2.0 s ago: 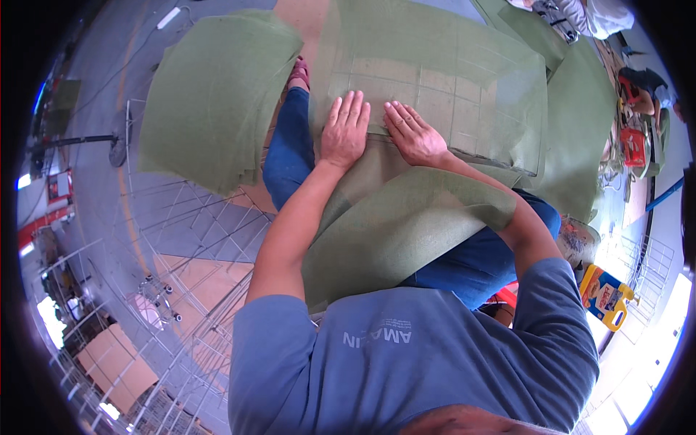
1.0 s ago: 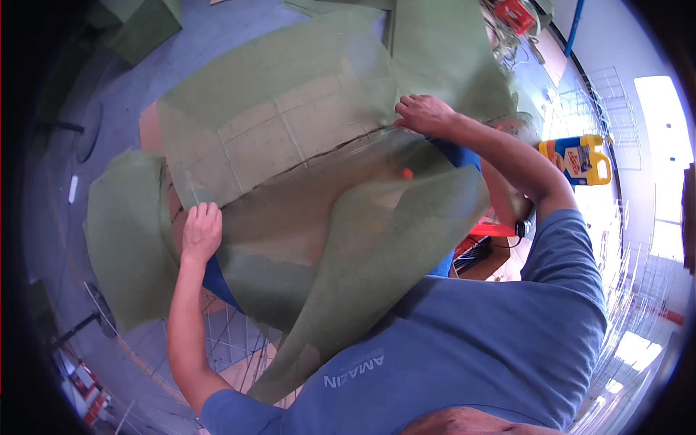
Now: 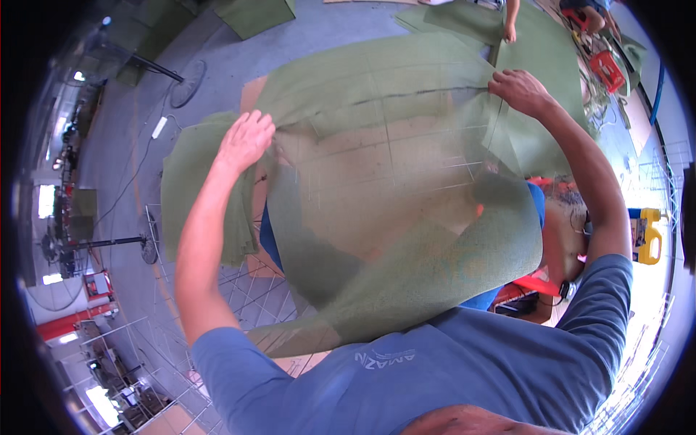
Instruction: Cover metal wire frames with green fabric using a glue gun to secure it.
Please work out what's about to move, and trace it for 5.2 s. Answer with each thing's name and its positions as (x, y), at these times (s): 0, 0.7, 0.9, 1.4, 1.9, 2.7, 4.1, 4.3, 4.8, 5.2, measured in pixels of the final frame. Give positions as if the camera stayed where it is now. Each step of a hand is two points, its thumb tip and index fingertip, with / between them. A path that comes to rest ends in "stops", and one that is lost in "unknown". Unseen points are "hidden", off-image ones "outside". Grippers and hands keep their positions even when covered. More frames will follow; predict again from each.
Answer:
green mesh fabric sheet: (391, 179) (379, 142) (373, 150) (378, 136) (374, 104) (389, 123) (377, 121) stops
metal wire box frame: (386, 141) (372, 114) (369, 128) (377, 114) (374, 109) (387, 128) (379, 131) stops
black glue gun: hidden hidden hidden hidden (592, 242) (592, 242) (605, 211) (443, 184) (337, 190) (328, 188)
left hand: (271, 138)/(268, 133) (267, 108)/(259, 114) (267, 130)/(261, 130) (260, 146)/(257, 140) (287, 150)/(281, 145) (279, 167)/(276, 172) (406, 194)/(407, 186) (383, 209)/(394, 196) (309, 204)/(315, 203) (304, 201)/(313, 199)
right hand: (501, 95)/(498, 89) (487, 78)/(484, 83) (476, 95)/(475, 100) (494, 93)/(487, 92) (484, 104)/(481, 106) (499, 134)/(501, 137) (581, 256)/(580, 244) (447, 245)/(434, 205) (347, 235)/(331, 218) (338, 229)/(329, 217)

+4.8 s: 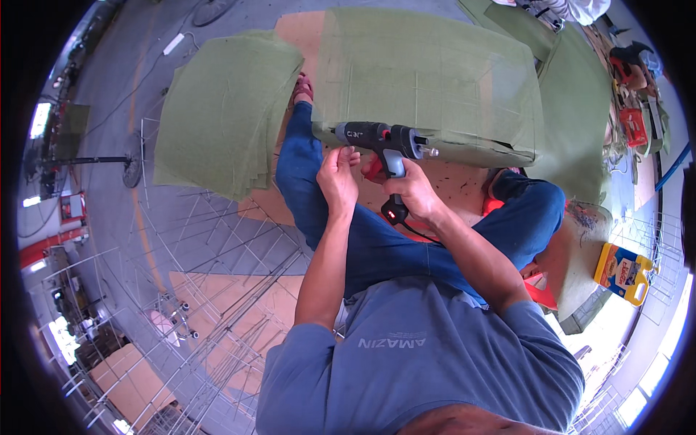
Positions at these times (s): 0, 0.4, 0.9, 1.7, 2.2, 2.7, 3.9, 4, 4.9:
black glue gun: (385, 141) (372, 137) (390, 142) (446, 154) (478, 163) (493, 167) (538, 174) (538, 175) (557, 172)
left hand: (346, 148)/(350, 149) (337, 145)/(345, 145) (355, 146)/(362, 147) (406, 153)/(412, 154) (439, 158)/(443, 161) (451, 160)/(454, 163) (495, 167)/(500, 174) (495, 167)/(500, 174) (519, 168)/(523, 177)
right hand: (387, 192)/(372, 169) (374, 182)/(366, 168) (391, 185)/(385, 173) (438, 197)/(434, 186) (465, 204)/(463, 194) (477, 206)/(473, 196) (518, 208)/(518, 198) (519, 208)/(519, 197) (534, 204)/(537, 194)

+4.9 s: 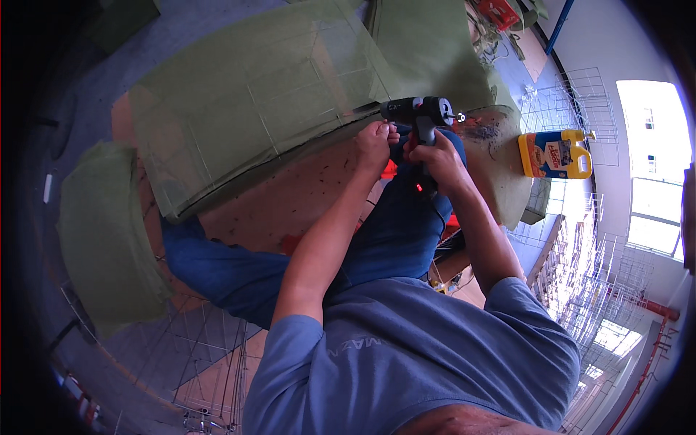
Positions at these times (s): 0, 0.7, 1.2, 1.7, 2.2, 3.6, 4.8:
black glue gun: (420, 113) (431, 113) (520, 174) stops
left hand: (384, 123)/(393, 128) (391, 122)/(400, 123) (146, 173)/(141, 172) (155, 184)/(156, 190) (125, 207)/(131, 207) (286, 162)/(299, 173) (290, 173)/(299, 188)
right hand: (414, 155)/(412, 143) (423, 148)/(424, 139) (522, 190)/(518, 192) (413, 71)/(421, 75) (412, 62)/(408, 72) (423, 91)/(416, 95) (284, 187)/(285, 181)

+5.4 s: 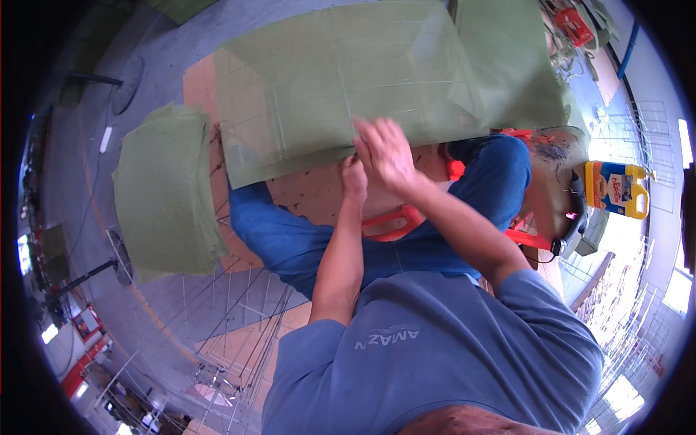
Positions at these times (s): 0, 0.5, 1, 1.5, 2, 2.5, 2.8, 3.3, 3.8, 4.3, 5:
green mesh fabric sheet: (348, 92) (344, 94) (339, 88) (343, 88) (343, 88) (343, 88) (343, 88) (352, 82) (347, 72) (343, 76) (348, 78)
metal wire box frame: (348, 100) (348, 100) (348, 100) (348, 100) (348, 100) (348, 100) (348, 100) (348, 100) (348, 77) (342, 83) (347, 86)
left hand: (360, 147)/(367, 152) (305, 168)/(311, 169) (312, 166)/(313, 163) (276, 166)/(269, 137) (269, 169)/(264, 142) (260, 171)/(251, 144) (251, 172)/(253, 148) (408, 142)/(407, 139) (406, 112)/(416, 119) (443, 112)/(448, 122) (442, 129)/(444, 139)
right hand: (353, 154)/(359, 132) (323, 154)/(314, 117) (302, 167)/(276, 145) (299, 160)/(280, 137) (285, 165)/(272, 140) (287, 162)/(273, 139) (295, 182)/(273, 161) (481, 79)/(466, 93) (455, 39)/(428, 54) (440, 32)/(420, 43) (452, 24)/(431, 33)

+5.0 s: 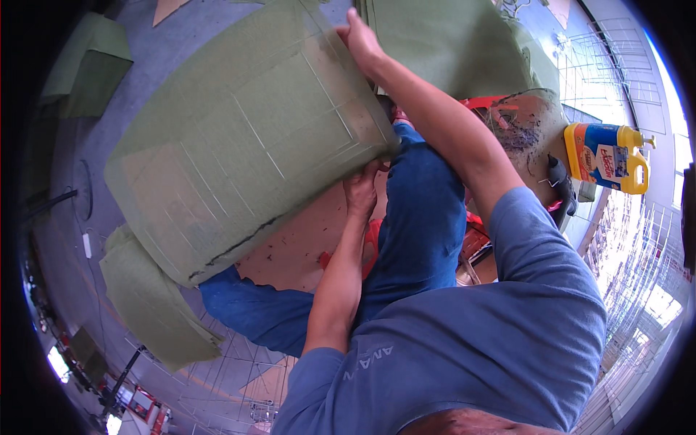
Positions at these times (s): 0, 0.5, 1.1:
green mesh fabric sheet: (250, 136) (240, 136) (228, 146)
left hand: (371, 156)/(379, 164) (372, 164)/(369, 157) (317, 164)/(299, 134)
right hand: (345, 13)/(324, 35) (337, 152)/(302, 122) (329, 152)/(304, 121)

